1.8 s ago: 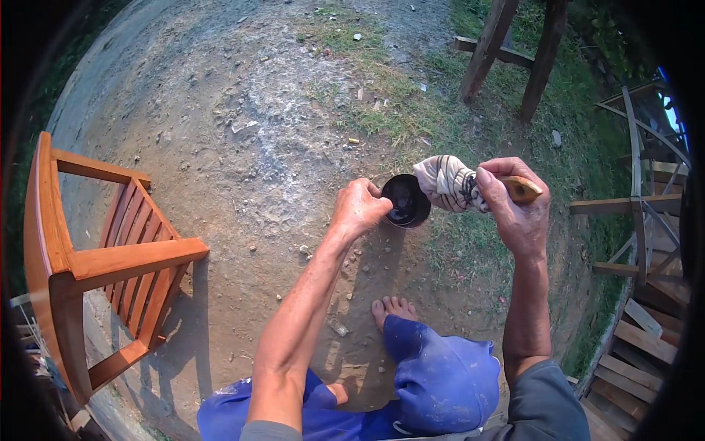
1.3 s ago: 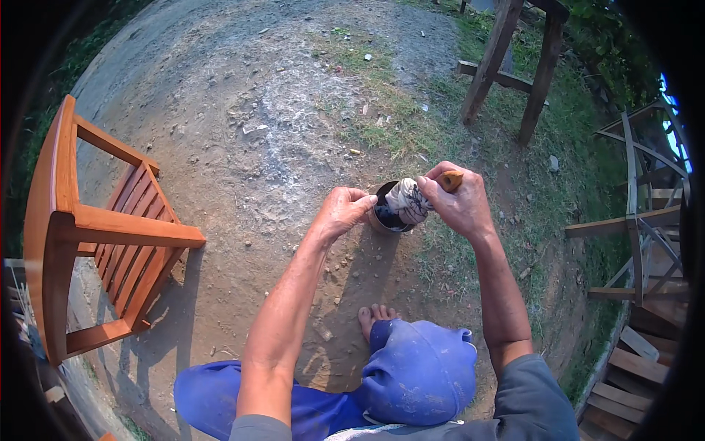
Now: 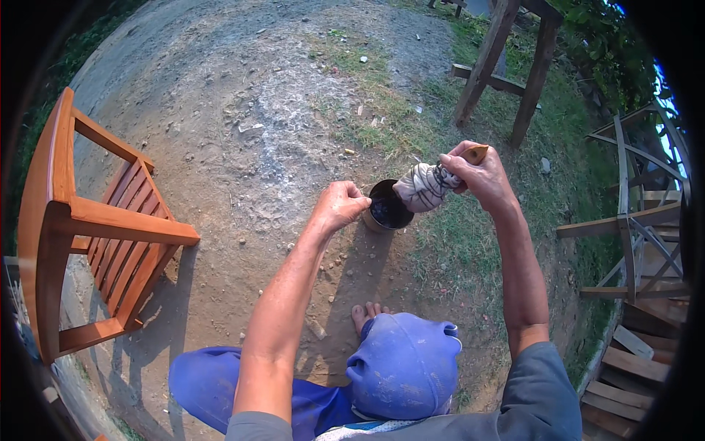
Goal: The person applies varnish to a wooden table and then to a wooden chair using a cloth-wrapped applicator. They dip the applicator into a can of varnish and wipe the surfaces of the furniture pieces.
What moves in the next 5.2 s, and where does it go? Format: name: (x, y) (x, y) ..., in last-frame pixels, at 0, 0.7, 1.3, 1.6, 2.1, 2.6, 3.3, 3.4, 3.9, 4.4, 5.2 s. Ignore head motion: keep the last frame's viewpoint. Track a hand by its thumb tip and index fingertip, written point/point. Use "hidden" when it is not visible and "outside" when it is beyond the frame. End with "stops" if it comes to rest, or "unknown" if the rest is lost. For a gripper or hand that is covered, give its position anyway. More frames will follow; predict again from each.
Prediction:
cloth-wrapped applicator brush: (434, 181) (428, 205) (458, 213) (458, 192) (424, 181) (247, 147) (80, 329) (82, 338) (91, 388) (75, 365) (102, 313)
left hand: (367, 200)/(358, 203) (367, 201)/(360, 205) (369, 201)/(368, 196) (359, 194)/(365, 193) (338, 183)/(341, 182) (201, 224)/(207, 221) (169, 225)/(169, 208) (154, 237)/(152, 222) (90, 345)/(80, 350) (114, 331)/(115, 316) (145, 322)/(141, 304)
right hand: (443, 156)/(449, 166) (444, 233)/(445, 226) (473, 225)/(475, 217) (509, 186)/(492, 189) (483, 195)/(469, 194) (329, 132)/(297, 126) (51, 280)/(60, 294) (58, 293)/(65, 304) (66, 348)/(80, 355) (67, 355)/(81, 356) (86, 255)/(95, 279)

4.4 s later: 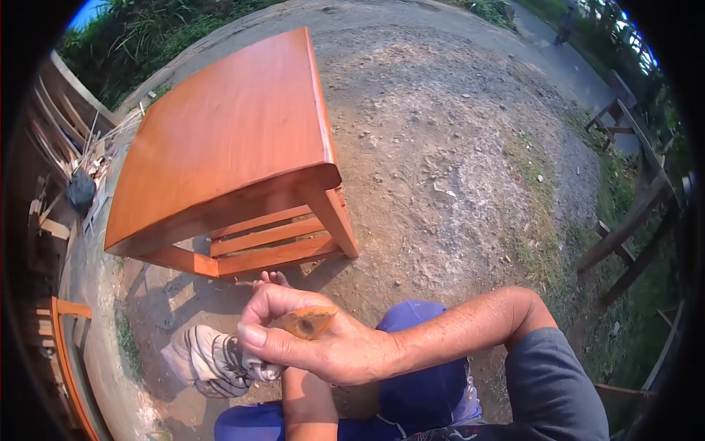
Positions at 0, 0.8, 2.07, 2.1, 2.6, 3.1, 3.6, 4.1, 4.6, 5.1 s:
cloth-wrapped applicator brush: (237, 355) (322, 321) (349, 280) (348, 278) (341, 267) (235, 208) (104, 183) (92, 173) (126, 136) (262, 33)
wooden table with slatted shelf: (240, 165) (240, 165) (248, 174) (244, 175) (235, 172) (234, 163) (228, 148) (226, 147) (233, 151) (235, 155)
left hand: (231, 294)/(244, 284) (243, 289)/(251, 273) (262, 284)/(276, 251) (261, 284)/(274, 250) (249, 266)/(263, 236) (242, 261)/(259, 227) (241, 255)/(258, 216) (244, 255)/(261, 217) (243, 251)/(257, 217) (240, 250)/(250, 217)
right hand: (240, 345)/(246, 344) (421, 296)/(381, 306) (435, 262)/(401, 268) (434, 262)/(400, 267) (425, 255)/(393, 259) (290, 219)/(269, 208) (114, 180)/(117, 169) (94, 168)/(99, 157) (129, 125)/(136, 117) (287, 16)/(297, 9)

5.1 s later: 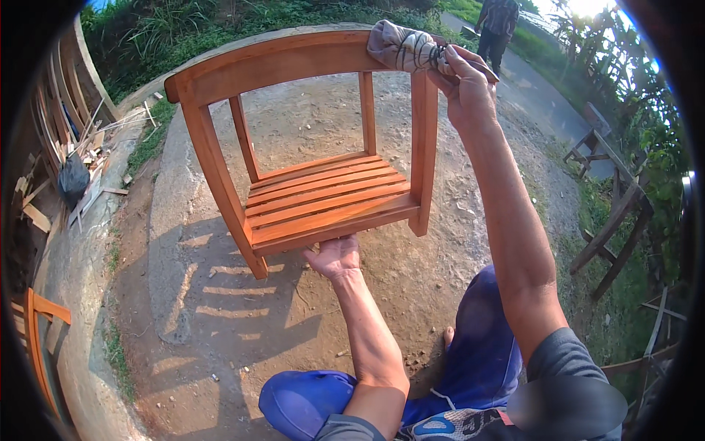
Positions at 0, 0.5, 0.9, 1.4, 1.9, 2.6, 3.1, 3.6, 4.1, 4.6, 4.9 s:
cloth-wrapped applicator brush: (419, 52) (493, 64) (324, 78) (185, 92) (282, 126) (269, 201) (250, 207) (294, 257) (283, 284) (225, 208) (189, 106)
wooden table with slatted shelf: (317, 149) (314, 146) (312, 142) (307, 137) (311, 142) (312, 143) (301, 144) (320, 137) (312, 136) (312, 128) (317, 129)
left hand: (298, 248)/(315, 215) (296, 244)/(316, 213) (300, 248)/(322, 213) (298, 250)/(318, 212) (301, 248)/(321, 213) (299, 254)/(321, 221) (296, 252)/(315, 213) (372, 328)/(392, 312) (374, 324)/(391, 309) (311, 239)/(318, 215) (314, 238)/(327, 209)
right hand: (449, 50)/(448, 47) (494, 66)/(497, 64) (304, 107)/(311, 93) (184, 83)/(193, 79) (320, 112)/(316, 115) (286, 186)/(283, 189) (263, 190)/(264, 192) (314, 251)/(313, 250) (291, 277)/(292, 273) (236, 213)/(234, 206) (206, 111)/(203, 104)

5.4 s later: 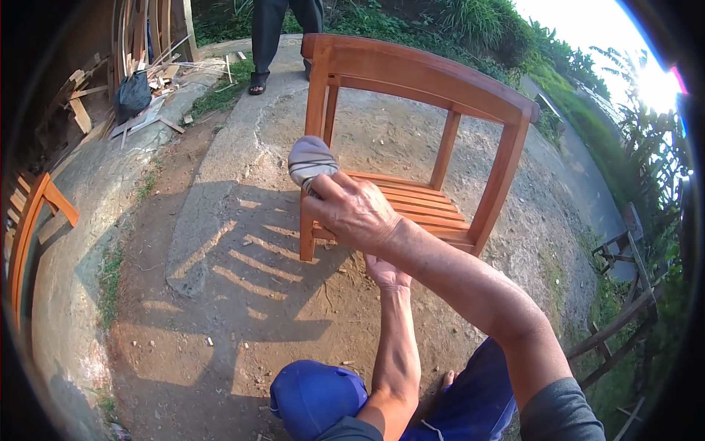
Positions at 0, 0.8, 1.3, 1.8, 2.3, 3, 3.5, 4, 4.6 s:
cloth-wrapped applicator brush: (314, 168) (505, 142) (513, 146) (524, 151) (521, 171) (478, 294) (500, 249) (364, 239) (368, 212)
wooden table with slatted shelf: (405, 149) (406, 169) (404, 169) (405, 163) stops
left hand: (368, 251)/(379, 231) (361, 246)/(384, 225) (358, 245)/(381, 223) (354, 244)/(379, 221) (352, 243)/(378, 219) (351, 243)/(381, 219) (356, 241)/(387, 218) (359, 244)/(389, 222) (362, 247)/(388, 220)
right hand: (324, 213)/(320, 203) (476, 178)/(475, 167) (446, 229)/(447, 223) (526, 157)/(523, 156) (519, 201)/(522, 198) (485, 319)/(484, 315) (497, 264)/(503, 260) (355, 266)/(360, 256) (384, 211)/(381, 207)

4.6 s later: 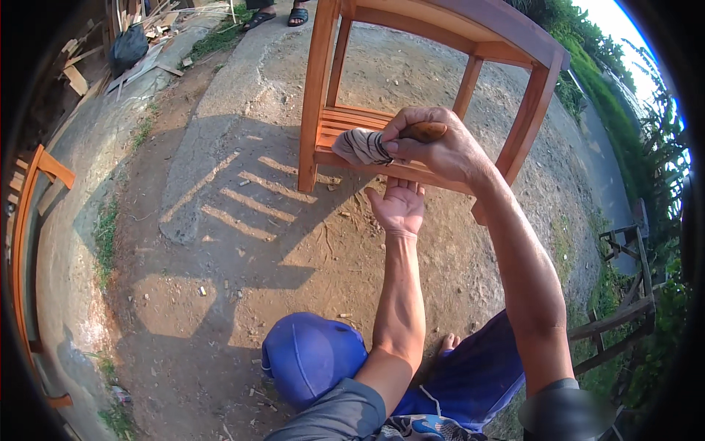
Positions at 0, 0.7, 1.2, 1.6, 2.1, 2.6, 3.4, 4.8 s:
cloth-wrapped applicator brush: (374, 144) (397, 150) (497, 184) (489, 167) (483, 163) (409, 164) (407, 152) (342, 117)
wooden table with slatted shelf: (419, 94) (424, 95) (418, 99) (421, 100) (419, 104) (409, 118) (417, 114) (418, 109)
left hand: (365, 186)/(396, 159) (362, 188)/(396, 163) (358, 191)/(393, 166) (356, 198)/(392, 171) (354, 206)/(393, 180) (352, 214)/(389, 191) stops
right hand: (394, 145)/(390, 140) (411, 150)/(408, 143) (508, 188)/(505, 182) (490, 145)/(492, 151) (458, 126)/(465, 132) (407, 128)/(410, 143) (414, 128)/(416, 133) (343, 106)/(341, 111)

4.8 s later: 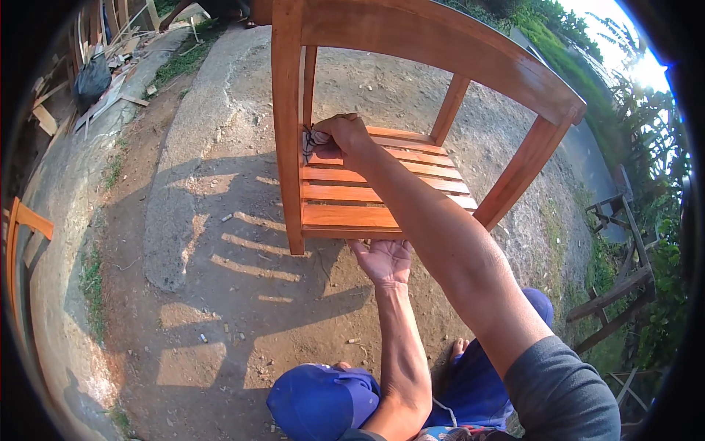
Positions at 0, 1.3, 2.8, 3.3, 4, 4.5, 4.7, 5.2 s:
cloth-wrapped applicator brush: (318, 139) (397, 164) hidden (376, 147) (343, 139) (448, 154) (448, 140) (386, 139)
wooden table with slatted shelf: (399, 121) (376, 135) (382, 131) (395, 135) (391, 128) (386, 129) (389, 128) (379, 128)
right hand: (319, 127)/(317, 132) (394, 137)/(398, 143) (451, 129)/(451, 129) (368, 124)/(368, 127) (360, 123)/(363, 123) (449, 127)/(450, 130) (447, 126)/(446, 127) (385, 117)/(385, 123)

